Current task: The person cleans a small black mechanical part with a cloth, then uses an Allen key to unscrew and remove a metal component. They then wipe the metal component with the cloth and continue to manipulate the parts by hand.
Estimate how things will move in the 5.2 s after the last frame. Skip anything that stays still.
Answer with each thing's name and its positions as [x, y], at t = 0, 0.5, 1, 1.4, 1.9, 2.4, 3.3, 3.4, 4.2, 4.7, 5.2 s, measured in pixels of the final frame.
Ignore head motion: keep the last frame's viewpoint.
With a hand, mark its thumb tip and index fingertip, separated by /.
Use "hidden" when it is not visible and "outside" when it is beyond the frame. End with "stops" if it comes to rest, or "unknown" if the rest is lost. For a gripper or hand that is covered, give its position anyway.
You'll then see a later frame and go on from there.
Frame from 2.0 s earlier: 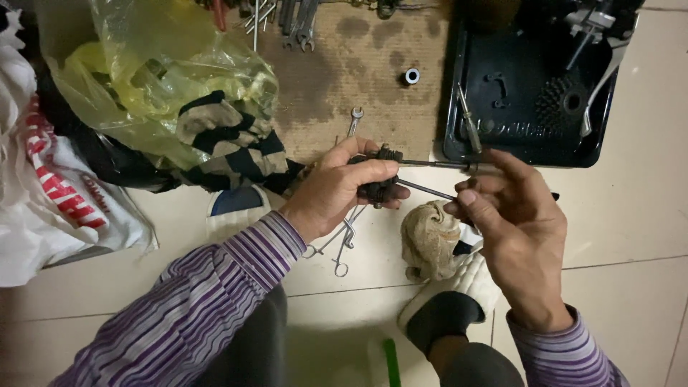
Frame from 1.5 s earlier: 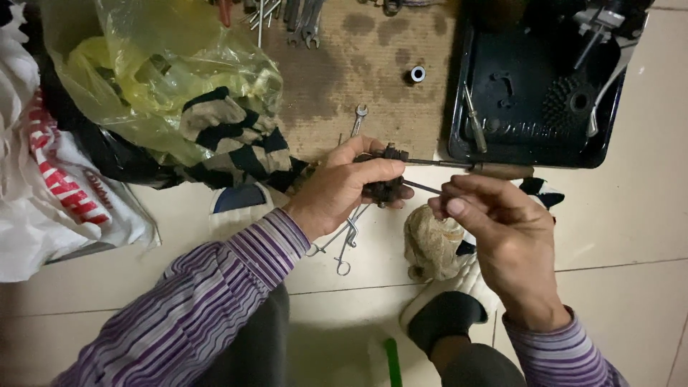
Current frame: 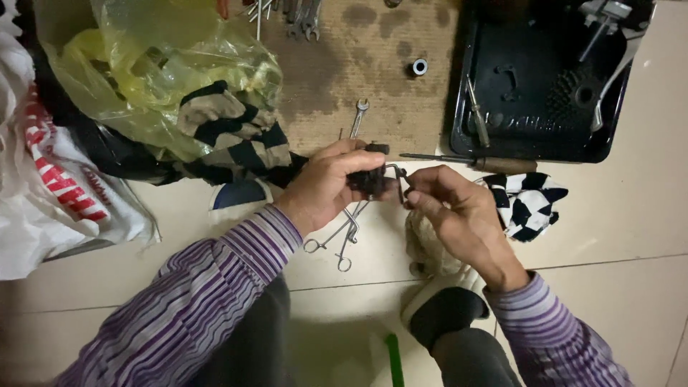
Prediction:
black mechanical housing: [370, 172] [349, 186] [348, 191] [345, 192] [345, 190] [349, 189] [386, 165] [396, 170] [410, 172] stops
left hand: [383, 156]/[371, 152] [363, 172]/[351, 174] [361, 176]/[352, 177] [358, 177]/[347, 184] [354, 173]/[353, 176] [351, 175]/[358, 176] [394, 146]/[388, 152] [403, 154]/[398, 154] [414, 157]/[408, 155] [409, 160]/[404, 156] [409, 160]/[406, 154]
right hand: [410, 196]/[405, 181] [441, 179]/[438, 164] [419, 186]/[410, 170] [465, 157]/[466, 139] [530, 131]/[528, 119] [518, 126]/[521, 120] [469, 182]/[476, 164] [443, 189]/[457, 161] [410, 203]/[422, 160] [407, 200]/[419, 165] [422, 195]/[425, 165]

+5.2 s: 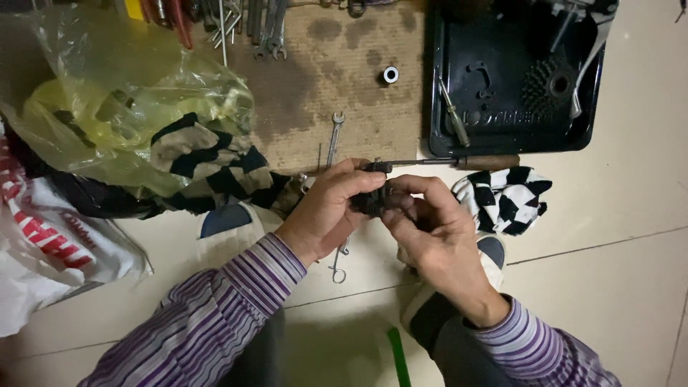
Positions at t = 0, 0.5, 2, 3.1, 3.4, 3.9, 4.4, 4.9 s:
black mechanical housing: [373, 190] [375, 191] [386, 188] [374, 185] [374, 184] [379, 180] stops
small round black cap: hidden hidden hidden [371, 199] [375, 194] [379, 187] [380, 184] [385, 184]
left hand: [376, 178]/[375, 170] [376, 180]/[380, 170] [385, 174]/[385, 174] [371, 176]/[375, 165] [373, 175]/[376, 162] [374, 170]/[380, 151] stops
right hand: [391, 214]/[390, 183] [392, 211]/[394, 184] [400, 205]/[401, 181] [406, 213]/[412, 197] [387, 210]/[392, 193] [391, 198]/[395, 188] [389, 192]/[396, 182] [386, 195]/[397, 183]

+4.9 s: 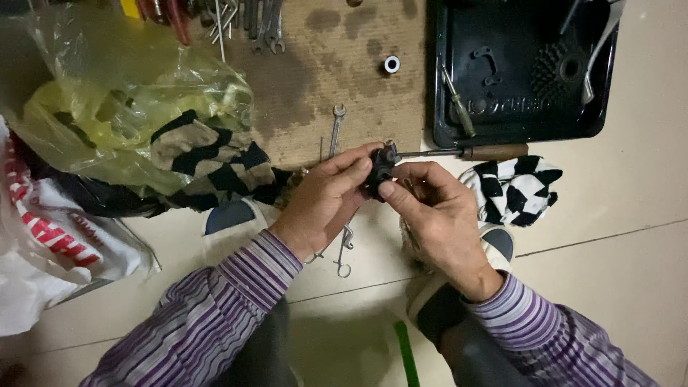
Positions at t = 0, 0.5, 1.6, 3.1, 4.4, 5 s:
small round black cap: [382, 176] [385, 174] [404, 177] [514, 109] hidden hidden
left hand: [364, 160]/[376, 145] [373, 162]/[379, 143] [368, 164]/[374, 141] [354, 168]/[370, 150] [374, 180]/[370, 139] [387, 195]/[374, 141]
right hand: [383, 187]/[394, 174] [377, 188]/[394, 176] [416, 182]/[401, 167] [507, 112]/[512, 111] [390, 180]/[386, 179] [402, 176]/[388, 167]

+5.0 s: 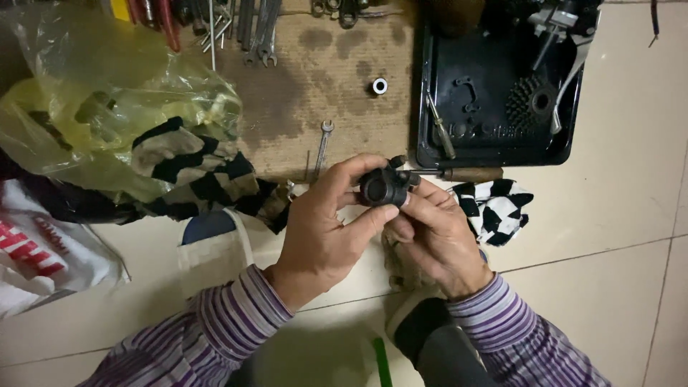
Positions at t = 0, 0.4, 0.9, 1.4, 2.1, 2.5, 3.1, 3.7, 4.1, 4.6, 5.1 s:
black mechanical housing: [385, 186] [389, 192] [392, 191] [389, 190] [391, 196] [392, 195] [395, 186] [402, 187] [397, 189] [389, 190] [392, 193]
long Allen key: hidden hidden [389, 251] [387, 253] [387, 252] [389, 246] [393, 237] [391, 247] [392, 243] [394, 244] [396, 248]
left hand: [388, 216]/[381, 162] [394, 219]/[386, 168] [396, 219]/[388, 197] [393, 216]/[381, 195] [389, 220]/[386, 171] [392, 218]/[386, 172] [373, 188]/[367, 173] [374, 188]/[371, 178] [373, 185]/[370, 178] [363, 171]/[364, 172] [364, 172]/[369, 171]
right hand: [402, 197]/[389, 186] [402, 199]/[382, 193] [404, 205]/[394, 202] [400, 206]/[388, 198] [401, 203]/[387, 194] [401, 207]/[389, 195] [390, 190]/[393, 205] [396, 192]/[395, 202] [397, 191]/[394, 200] [393, 196]/[395, 193] [389, 194]/[393, 180]

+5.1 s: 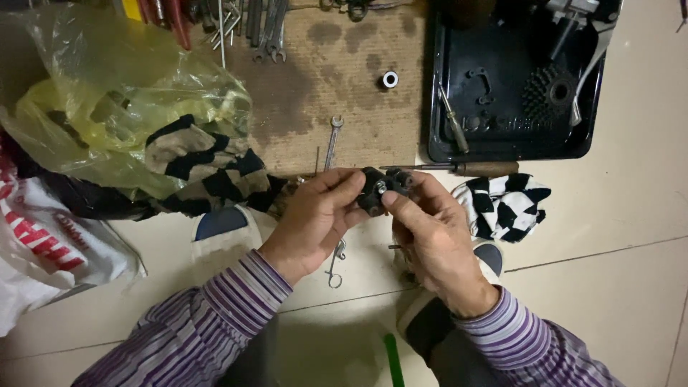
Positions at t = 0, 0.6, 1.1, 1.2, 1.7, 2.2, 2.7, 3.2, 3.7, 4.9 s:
black mechanical housing: [382, 188] [386, 189] [389, 192] [386, 193] [398, 201] [376, 235] stops
silver metal shaft component: [382, 187] [384, 188] [385, 190] [384, 189] [366, 182] [363, 184] [366, 182] [408, 193] [416, 200] [418, 204]
left hand: [361, 172]/[367, 171] [362, 179]/[367, 176] [364, 180]/[375, 170] [359, 173]/[373, 168] [353, 174]/[363, 164] [354, 183]/[358, 167] [356, 180]/[359, 166] [398, 199]/[403, 177] [407, 208]/[410, 183] [410, 210]/[414, 195]
right hand: [386, 192]/[391, 179] [389, 196]/[393, 188] [388, 196]/[394, 190] [388, 196]/[396, 191] [403, 204]/[410, 194] [375, 246]/[382, 231] [392, 230]/[394, 214] [421, 202]/[412, 189] [427, 208]/[418, 198] [430, 212]/[422, 200]

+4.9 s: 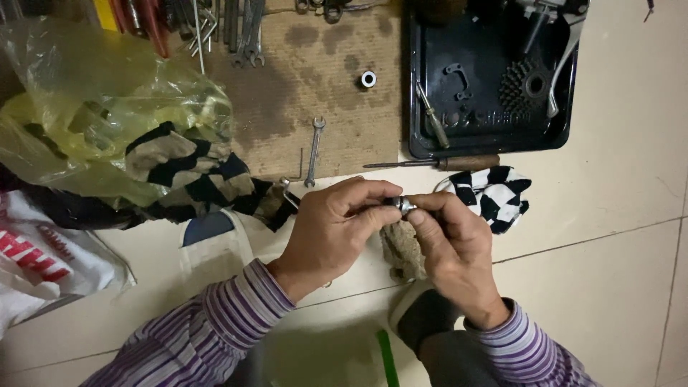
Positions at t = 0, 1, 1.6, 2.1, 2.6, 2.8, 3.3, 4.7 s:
long Allen key: hidden hidden hidden hidden hidden hidden [368, 259] [368, 361]
silver metal shaft component: [403, 205] [405, 211] [405, 211] [402, 209] [384, 204] [371, 191] [366, 189] [403, 279]
dirty beige cloth: [403, 249] [403, 249] [403, 249] [403, 249] [403, 249] [403, 249] [403, 249] [440, 350]
left hand: [394, 212]/[398, 196] [390, 216]/[395, 199] [394, 215]/[402, 201] [393, 215]/[401, 196] [370, 190]/[384, 185] [360, 181]/[374, 190] [355, 175]/[363, 194] [399, 283]/[402, 290]
right hand: [415, 212]/[407, 201] [401, 224]/[404, 202] [404, 222]/[401, 210] [401, 220]/[404, 205] [397, 225]/[405, 195] [384, 260]/[379, 248] [369, 261]/[375, 262] [436, 323]/[427, 293]

